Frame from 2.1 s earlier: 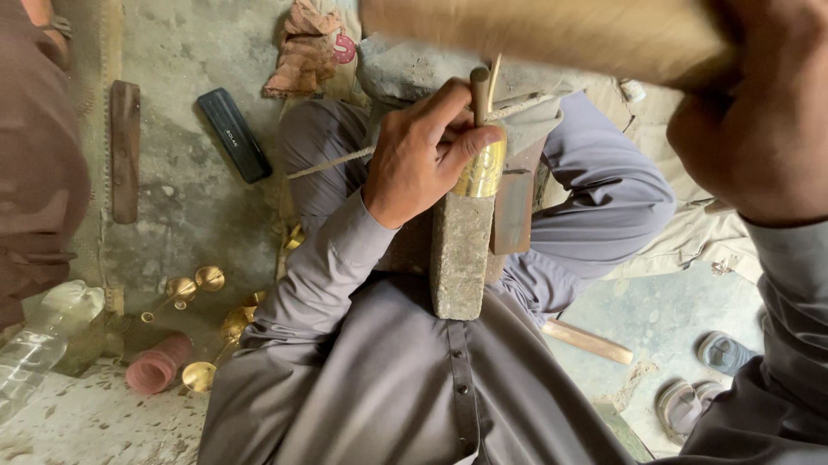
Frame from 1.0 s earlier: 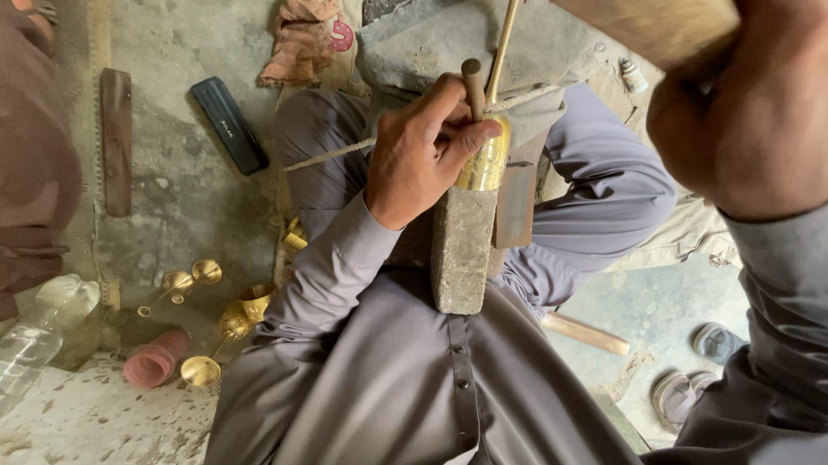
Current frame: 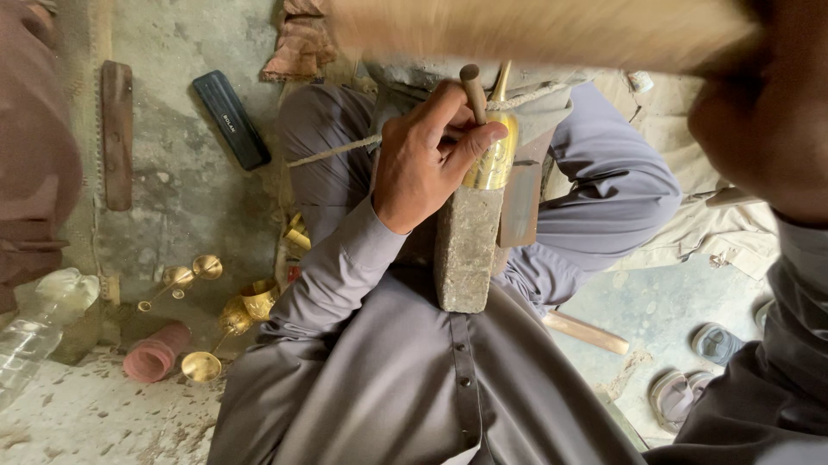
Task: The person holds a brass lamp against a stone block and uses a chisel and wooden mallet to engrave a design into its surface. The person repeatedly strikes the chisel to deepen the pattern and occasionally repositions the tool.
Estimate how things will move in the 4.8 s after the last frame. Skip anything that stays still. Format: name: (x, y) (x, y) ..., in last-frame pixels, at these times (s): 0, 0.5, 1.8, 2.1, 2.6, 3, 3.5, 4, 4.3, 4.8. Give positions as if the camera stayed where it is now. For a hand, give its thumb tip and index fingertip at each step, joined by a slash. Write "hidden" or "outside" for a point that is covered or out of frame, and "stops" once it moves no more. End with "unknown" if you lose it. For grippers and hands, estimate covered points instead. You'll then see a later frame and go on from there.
wooden mallet bar: (569, 31) (571, 43) (555, 15) (498, 26) (555, 123) (764, 92) (635, 84) (718, 156) (752, 174) (755, 142)
small metal chisel: (476, 97) (477, 101) (463, 101) (463, 100) (498, 97) (528, 95) (533, 108) (489, 87) (502, 91) (559, 114)
left hand: (503, 129)/(476, 113) (501, 126)/(471, 117) (492, 129)/(469, 124) (493, 126)/(469, 120) (474, 132)/(466, 86) (540, 137)/(530, 90) (534, 145)/(522, 102) (514, 119)/(496, 91) (525, 128)/(506, 100) (550, 155)/(552, 116)
right hand: (729, 63)/(702, 14) (728, 66)/(699, 16) (698, 62)/(679, 8) (699, 87)/(693, 37) (737, 135)/(733, 95) (718, 145)/(729, 121) (755, 146)/(749, 114) (638, 232)/(662, 217) (649, 236)/(678, 222) (659, 202)/(696, 188)

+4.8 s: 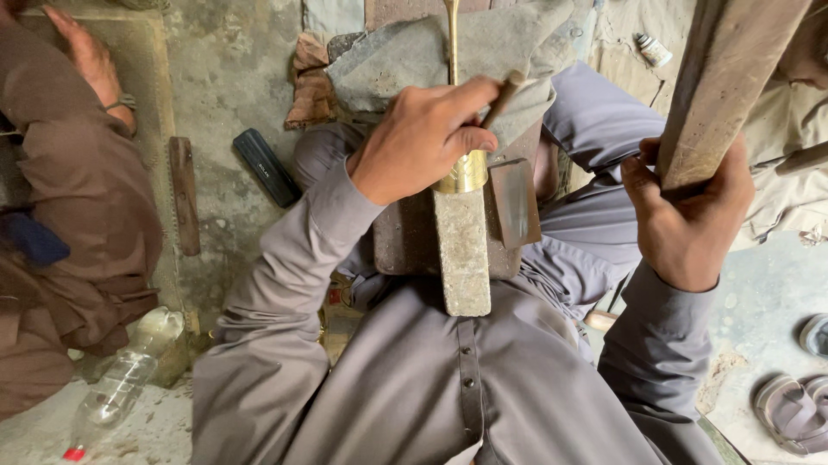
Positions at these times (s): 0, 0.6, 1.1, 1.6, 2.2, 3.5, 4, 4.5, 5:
wooden mallet bar: (724, 80) (675, 131) (677, 125) (740, 98) (649, 68) (664, 102) (677, 92) (664, 77) (546, 79)
small metal chisel: (498, 103) (526, 125) (498, 104) (473, 102) (474, 97) (448, 103) (491, 119) (488, 120) (481, 126)
left hand: (500, 144)/(492, 107) (496, 133)/(514, 113) (502, 135)/(488, 110) (488, 133)/(470, 91) (484, 128)/(463, 97) (466, 136)/(457, 114) (488, 152)/(481, 111) (488, 156)/(477, 120) (490, 154)/(477, 117)
right hand: (635, 168)/(673, 144) (623, 195)/(659, 172) (647, 200)/(672, 175) (690, 138)/(762, 85) (709, 135)/(705, 69) (662, 163)/(695, 127) (610, 154)/(636, 108) (609, 136)/(633, 108) (623, 108)/(636, 70)

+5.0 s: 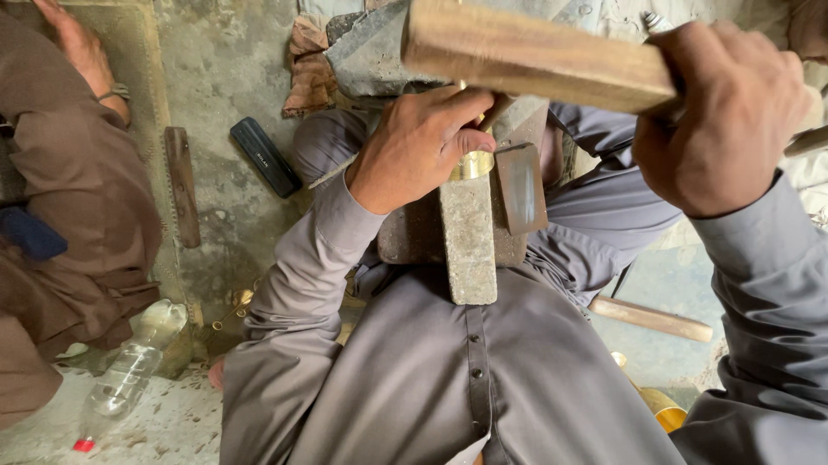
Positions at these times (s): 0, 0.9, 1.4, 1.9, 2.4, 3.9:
wooden mallet bar: (563, 62) (650, 39) (644, 48) (599, 32) (624, 39) (530, 32)
small metal chisel: (493, 114) (486, 103) (480, 105) (473, 100) (469, 103) (457, 110)
left hand: (502, 143)/(488, 105) (494, 140)/(481, 95) (492, 136)/(477, 91) (490, 135)/(469, 99) (486, 132)/(467, 101) (480, 139)/(453, 121)
right hand: (646, 93)/(663, 51) (615, 94)/(636, 36) (599, 102)/(618, 54) (616, 86)/(608, 14) (669, 59)/(639, 17) (678, 76)/(638, 36)

